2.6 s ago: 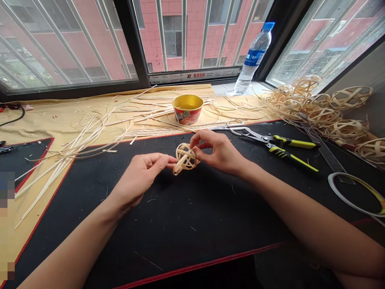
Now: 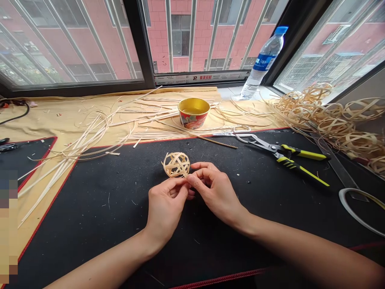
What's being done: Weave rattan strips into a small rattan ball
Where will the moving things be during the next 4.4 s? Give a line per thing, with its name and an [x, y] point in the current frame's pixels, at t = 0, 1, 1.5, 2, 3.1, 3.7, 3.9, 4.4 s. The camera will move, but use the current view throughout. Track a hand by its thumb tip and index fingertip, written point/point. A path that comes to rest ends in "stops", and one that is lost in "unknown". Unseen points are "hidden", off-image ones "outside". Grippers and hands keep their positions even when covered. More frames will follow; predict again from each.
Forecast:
small woven rattan ball: [177, 165] [177, 164] [177, 164] [177, 164] [197, 178] [201, 178] stops
left hand: [193, 184]/[195, 182] [193, 182]/[194, 181] [192, 183]/[195, 180] [192, 181]/[195, 181] [195, 193]/[198, 196] [196, 192]/[201, 195] stops
right hand: [188, 177]/[188, 187] [187, 181]/[189, 185] [187, 177]/[189, 184] [186, 176]/[186, 180] [200, 163]/[201, 163] [204, 161]/[204, 165] [204, 162]/[204, 165] [205, 153]/[206, 163]

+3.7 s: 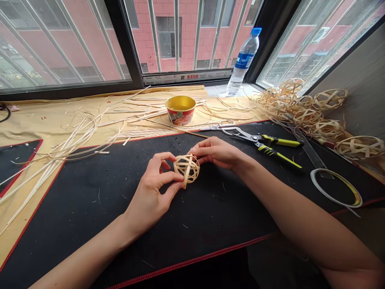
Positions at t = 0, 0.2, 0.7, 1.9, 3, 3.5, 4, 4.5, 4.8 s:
small woven rattan ball: [186, 169] [187, 169] [189, 168] [192, 167] [194, 167] [195, 169] stops
left hand: [182, 181]/[187, 184] [183, 182]/[188, 185] [182, 181]/[187, 185] [189, 180]/[193, 184] [192, 177]/[194, 172] [192, 178]/[195, 181] [195, 178]/[197, 184] [196, 177]/[200, 178] [197, 179]/[200, 182]
right hand: [189, 153]/[190, 157] [189, 153]/[189, 157] [190, 145]/[192, 155] [191, 148]/[193, 154] [190, 146]/[195, 152] [188, 151]/[195, 153] [185, 147]/[195, 153] [188, 150]/[192, 153] [188, 150]/[190, 149]

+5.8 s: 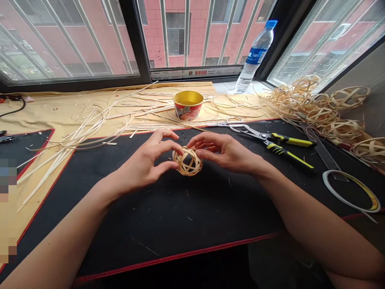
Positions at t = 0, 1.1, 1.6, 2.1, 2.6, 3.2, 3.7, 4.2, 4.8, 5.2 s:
small woven rattan ball: [188, 161] [189, 157] [191, 156] [194, 156] [194, 156] [190, 154] stops
left hand: [177, 162]/[180, 158] [179, 160]/[182, 161] [186, 161]/[185, 161] [189, 162]/[189, 159] [189, 159]/[191, 160] [185, 162]/[186, 163] [186, 162]/[188, 164] [188, 167]/[191, 170] [187, 166]/[192, 168] [187, 164]/[186, 165]
right hand: [195, 154]/[189, 150] [195, 161]/[192, 151] [191, 156]/[192, 150] [192, 154]/[192, 149] [192, 153]/[193, 147] [195, 155]/[198, 146] [193, 148]/[197, 153] [195, 149]/[194, 145] [196, 149]/[194, 145] [196, 148]/[197, 143]

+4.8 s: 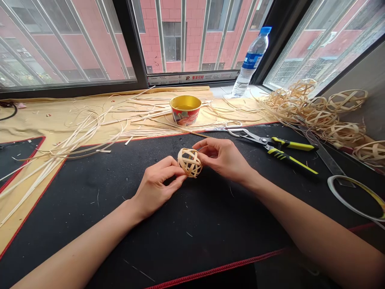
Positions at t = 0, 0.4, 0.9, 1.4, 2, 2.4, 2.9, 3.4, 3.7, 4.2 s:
left hand: [185, 175]/[191, 177] [185, 173]/[184, 174] [185, 167]/[184, 165] [183, 166]/[179, 166] [181, 168]/[182, 167] [180, 168]/[182, 166] [178, 167]/[182, 166] [182, 170]/[183, 168] [185, 171]/[183, 169] [185, 171]/[184, 169]
right hand: [195, 156]/[193, 152] [195, 155]/[196, 150] [193, 151]/[193, 148] [192, 151]/[194, 154] [191, 147]/[194, 154] stops

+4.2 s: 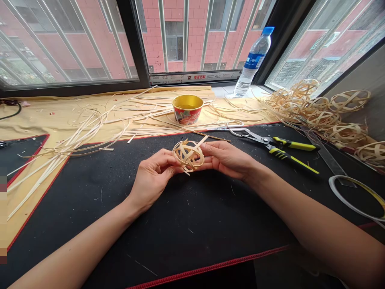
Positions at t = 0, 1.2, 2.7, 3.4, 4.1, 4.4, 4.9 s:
small woven rattan ball: [188, 156] [188, 157] [184, 160] [182, 159] [179, 159] stops
left hand: [187, 169]/[186, 167] [189, 169]/[186, 172] [186, 162]/[182, 161] [184, 161]/[180, 161] [185, 164]/[179, 160] [186, 166]/[179, 164] [182, 165]/[179, 166]
right hand: [195, 145]/[189, 153] [196, 145]/[184, 153] [187, 155]/[184, 161] [191, 161]/[192, 154] [187, 166]/[189, 160] [186, 168]/[187, 164] [185, 169]/[186, 165]

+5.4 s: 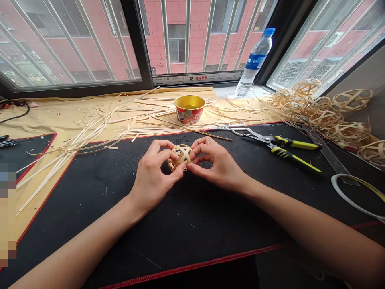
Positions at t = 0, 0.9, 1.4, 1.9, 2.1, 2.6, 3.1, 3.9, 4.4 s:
small woven rattan ball: [180, 157] [182, 157] [183, 156] [181, 154] [181, 157] [185, 144] [180, 152] [178, 156] [177, 156]
left hand: [183, 164]/[181, 165] [185, 160]/[181, 162] [178, 159]/[185, 157] [175, 156]/[180, 155] [180, 159]/[183, 158] [174, 151]/[174, 147] [171, 151]/[176, 151] [174, 156]/[179, 158] [173, 156]/[178, 157]
right hand: [188, 167]/[189, 162] [190, 162]/[191, 161] [193, 159]/[195, 159] [191, 160]/[189, 154] [192, 159]/[189, 160] [195, 155]/[195, 155] [194, 153]/[193, 154] [192, 157]/[192, 159] [189, 162]/[186, 161]

